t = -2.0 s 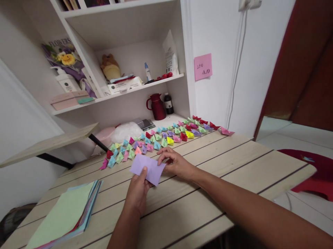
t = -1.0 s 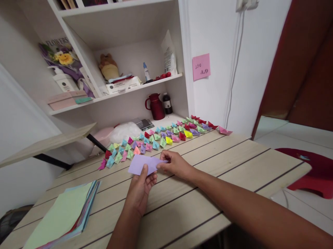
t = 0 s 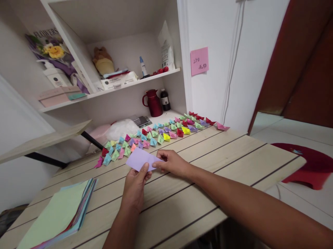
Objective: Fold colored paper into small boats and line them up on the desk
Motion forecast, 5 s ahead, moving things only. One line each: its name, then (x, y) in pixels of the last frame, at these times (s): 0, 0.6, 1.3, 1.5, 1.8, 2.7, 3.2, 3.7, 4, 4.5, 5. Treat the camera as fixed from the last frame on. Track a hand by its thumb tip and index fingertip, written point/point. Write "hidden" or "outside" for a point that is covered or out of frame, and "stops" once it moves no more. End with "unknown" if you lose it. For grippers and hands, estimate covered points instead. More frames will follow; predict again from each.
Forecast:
purple origami paper: (142, 160) (144, 162) (157, 167) (158, 169) (162, 173) (156, 158) (163, 168) (148, 170) (149, 170) (145, 168) (145, 164)
left hand: (148, 163)/(146, 162) (150, 165)/(146, 167) (160, 171)/(158, 178) (162, 172)/(157, 180) (163, 175)/(160, 183) (139, 162)/(147, 163) (143, 163)/(161, 168) (141, 166)/(140, 167) (141, 166)/(141, 166) (143, 167)/(141, 167) (144, 166)/(141, 171)
right hand: (152, 166)/(161, 163) (156, 153)/(155, 147) (154, 163)/(152, 163) (156, 153)/(154, 164) (155, 161)/(154, 163) (155, 162)/(154, 156) (156, 168)/(156, 168) (153, 173)/(148, 162) (153, 173)/(147, 165) (152, 168)/(156, 166) (155, 160)/(159, 156)

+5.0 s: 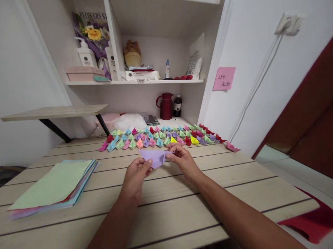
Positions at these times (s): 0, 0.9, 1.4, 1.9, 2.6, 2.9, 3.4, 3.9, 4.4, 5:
purple origami paper: (155, 158) (158, 163) (163, 164) (164, 160) (164, 161) (164, 161) (164, 163) (165, 163) (168, 158) (166, 161)
left hand: (154, 160)/(148, 164) (158, 162)/(154, 165) (161, 163)/(158, 164) (155, 160)/(151, 161) (156, 160)/(152, 162) (159, 161)/(156, 165) (167, 186)/(167, 189) (165, 188)/(169, 190) (166, 181)/(165, 187) (165, 165)/(160, 168)
right hand: (167, 158)/(170, 156) (161, 168)/(164, 163) (161, 167)/(163, 167) (163, 160)/(163, 161) (163, 160)/(163, 162) (163, 161)/(164, 163) (162, 162)/(166, 165) (162, 162)/(166, 164) (167, 154)/(168, 158) (164, 159)/(166, 159)

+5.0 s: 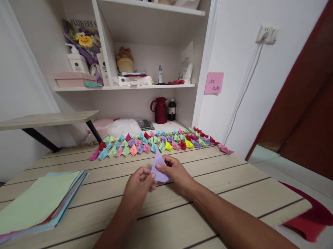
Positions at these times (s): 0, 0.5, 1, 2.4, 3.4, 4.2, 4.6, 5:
purple origami paper: (159, 169) (160, 172) (160, 171) (159, 169) (161, 163) (165, 162) (158, 172) (157, 175)
left hand: (158, 173)/(153, 177) (153, 171)/(149, 174) (153, 170)/(148, 174) (132, 169)/(131, 174) (125, 169)/(122, 175) (122, 171)/(119, 175) (136, 164)/(139, 165) (157, 174)/(155, 173)
right hand: (157, 167)/(160, 167) (156, 168)/(156, 166) (156, 167)/(154, 167) (156, 166)/(154, 165) (160, 160)/(158, 159) (163, 158)/(162, 156) (155, 169)/(155, 167) (154, 172)/(153, 170)

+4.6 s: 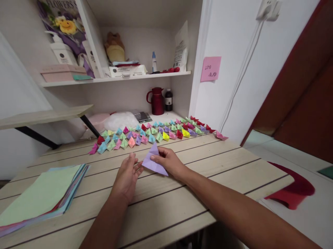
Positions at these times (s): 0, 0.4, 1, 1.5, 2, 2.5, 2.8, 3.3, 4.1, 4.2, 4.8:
purple origami paper: (154, 161) (153, 164) (148, 157) (146, 155) (147, 153) (147, 154) (147, 153) (150, 154) (156, 160) (156, 159) (158, 163)
left hand: (132, 155)/(136, 156) (153, 163)/(152, 162) (147, 160)/(142, 163) (143, 160)/(142, 159) (143, 161)/(143, 159) (143, 160)/(143, 159) (142, 160)/(141, 158) (146, 160)/(144, 158) (150, 161)/(150, 160) (149, 160)/(149, 160) (151, 160)/(152, 166)
right hand: (151, 158)/(151, 157) (149, 161)/(150, 159) (161, 144)/(154, 154) (156, 150)/(151, 148) (151, 161)/(150, 142) (160, 143)/(153, 142) (155, 156)/(152, 142) (155, 161)/(152, 141) (156, 161)/(154, 151) (157, 160)/(155, 151) (155, 163)/(151, 151)

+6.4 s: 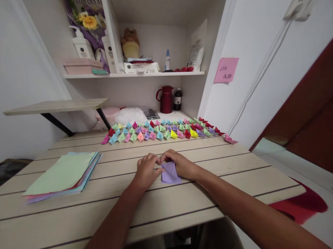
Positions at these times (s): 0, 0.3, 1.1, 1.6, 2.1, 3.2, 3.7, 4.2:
left hand: (161, 171)/(161, 167) (163, 171)/(167, 166) (167, 169)/(170, 170) (163, 173)/(168, 172) (163, 173)/(167, 171) (164, 172)/(166, 168) (165, 172)/(169, 161) (168, 175)/(168, 166)
right hand: (171, 168)/(162, 165) (178, 172)/(168, 170) (176, 175)/(172, 173) (179, 173)/(173, 171) (175, 176)/(176, 175) (172, 170)/(173, 165) (173, 168)/(172, 163) (171, 171)/(172, 165)

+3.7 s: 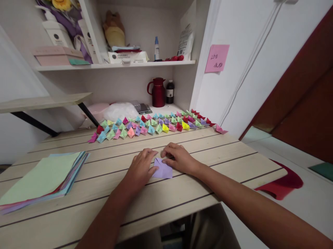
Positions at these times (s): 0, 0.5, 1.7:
left hand: (155, 167)/(159, 156) (159, 170)/(159, 161) (159, 171)/(159, 163)
right hand: (164, 162)/(163, 157) (161, 165)/(162, 159) (164, 167)/(166, 164)

